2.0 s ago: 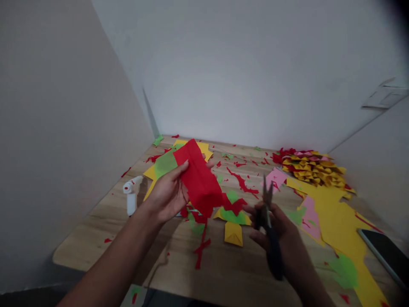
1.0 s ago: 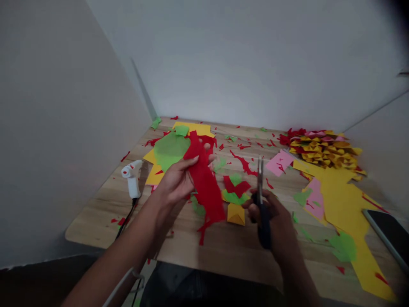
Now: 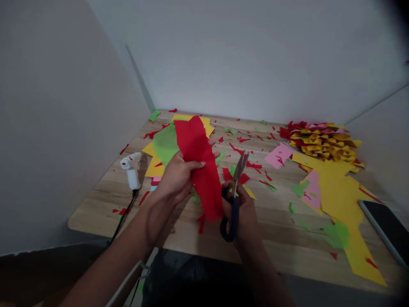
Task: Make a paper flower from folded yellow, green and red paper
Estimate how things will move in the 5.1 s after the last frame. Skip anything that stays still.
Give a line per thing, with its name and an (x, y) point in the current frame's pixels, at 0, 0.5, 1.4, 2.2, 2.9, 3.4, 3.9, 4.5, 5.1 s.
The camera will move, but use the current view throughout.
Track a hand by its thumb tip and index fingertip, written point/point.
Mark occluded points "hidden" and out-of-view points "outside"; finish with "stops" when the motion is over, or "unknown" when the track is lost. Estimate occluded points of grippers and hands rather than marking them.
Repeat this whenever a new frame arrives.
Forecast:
red paper strip: (203, 169) (201, 170) (191, 254) (227, 229) (223, 246) (214, 256) (208, 252) (176, 261) (154, 244)
blue-handled scissors: (233, 197) (258, 205) (255, 218) (305, 253) (278, 281) (271, 269) outside outside outside
left hand: (210, 161)/(206, 132) (209, 173)/(195, 182) (224, 259)/(212, 248) (195, 230)/(194, 220) (184, 231)/(184, 226) (182, 231)/(176, 230) (186, 249)/(181, 227) (149, 273)/(129, 229) (171, 265)/(168, 260)
right hand: (213, 196)/(224, 187) (236, 203)/(242, 195) (240, 223)/(243, 202) (290, 259)/(296, 236) (262, 287)/(266, 252) (246, 281)/(254, 244) outside/(227, 284) outside/(194, 297) outside

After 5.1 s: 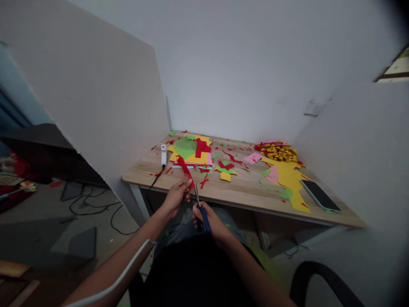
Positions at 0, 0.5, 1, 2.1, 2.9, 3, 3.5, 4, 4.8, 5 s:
red paper strip: (185, 170) (184, 176) (186, 177) (188, 178) (191, 180) (192, 180) (191, 181) (191, 183) stops
left hand: (193, 178)/(189, 184) (196, 187)/(193, 191) (195, 188)/(194, 191) (197, 193)/(194, 195) (197, 197)/(195, 201) (199, 198)/(196, 203) (196, 186)/(194, 194) (195, 188)/(194, 192) stops

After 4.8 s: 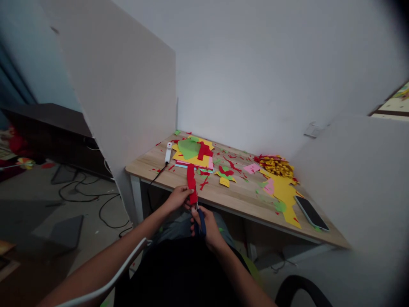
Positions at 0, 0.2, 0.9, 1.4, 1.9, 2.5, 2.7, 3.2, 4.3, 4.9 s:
red paper strip: (192, 184) (191, 184) (192, 187) (193, 187) (192, 187) (192, 186) (192, 185) (190, 190) stops

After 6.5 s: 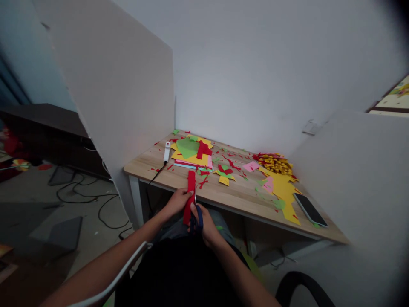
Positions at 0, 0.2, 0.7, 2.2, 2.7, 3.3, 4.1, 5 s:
red paper strip: (190, 197) (190, 198) (189, 198) (188, 202) (186, 204) (186, 204) (191, 189) (207, 177)
blue-handled scissors: (197, 210) (196, 211) (196, 211) (195, 205) (194, 205) (195, 205) (210, 197) (245, 190)
left hand: (196, 191)/(192, 198) (195, 192)/(192, 198) (196, 193)/(190, 202) (191, 194)/(187, 203) (189, 195)/(185, 204) (190, 199)/(184, 206) (192, 179)/(192, 179) (214, 166)/(210, 169)
right hand: (191, 203)/(189, 211) (190, 204)/(189, 211) (191, 199)/(188, 209) (190, 196)/(186, 205) (188, 195)/(186, 204) (189, 194)/(189, 203) (203, 191)/(202, 189) (246, 190)/(250, 187)

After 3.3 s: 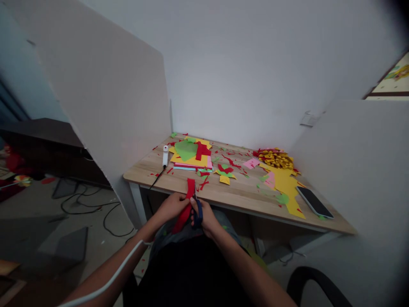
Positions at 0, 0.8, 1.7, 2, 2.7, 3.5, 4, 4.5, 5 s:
red paper strip: (188, 206) (192, 191) (207, 178) (217, 168) (227, 123) (223, 134) (222, 134) (221, 133) (217, 132)
blue-handled scissors: (197, 207) (211, 197) (247, 187) (245, 183) (239, 159) stops
left hand: (191, 201)/(187, 209) (191, 181)/(192, 181) (213, 166)/(209, 169) (223, 161)/(215, 164) (227, 127)/(224, 124) (226, 128)/(225, 132) stops
right hand: (190, 196)/(191, 205) (203, 192)/(203, 190) (248, 188)/(252, 184) (242, 170)/(239, 177) (229, 129)/(227, 127) (222, 130)/(222, 129) (226, 127)/(225, 130) stops

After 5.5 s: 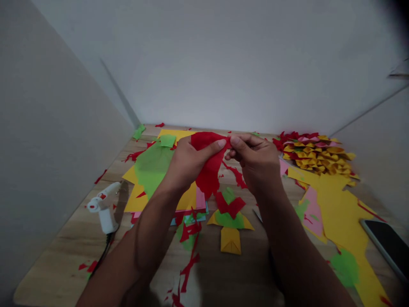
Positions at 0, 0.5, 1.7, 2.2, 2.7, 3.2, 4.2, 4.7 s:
red paper strip: (209, 162) (206, 163) (215, 169) (223, 182) (223, 184) (229, 183) (194, 164) (203, 152)
blue-handled scissors: (265, 229) (265, 229) (296, 249) (246, 209) (276, 203) (282, 211) (278, 230) (278, 230)
left hand: (228, 141)/(227, 146) (227, 146)/(219, 152) (235, 148)/(227, 151) (249, 160)/(238, 164) (242, 156)/(237, 157) (216, 140)/(228, 125) (171, 117)/(184, 117) (205, 131)/(205, 138)
right hand: (229, 138)/(229, 140) (223, 145)/(224, 139) (275, 256)/(280, 221) (222, 207)/(234, 187) (257, 201)/(265, 186) (285, 217)/(291, 203) (192, 164)/(192, 163) (229, 171)/(226, 167)

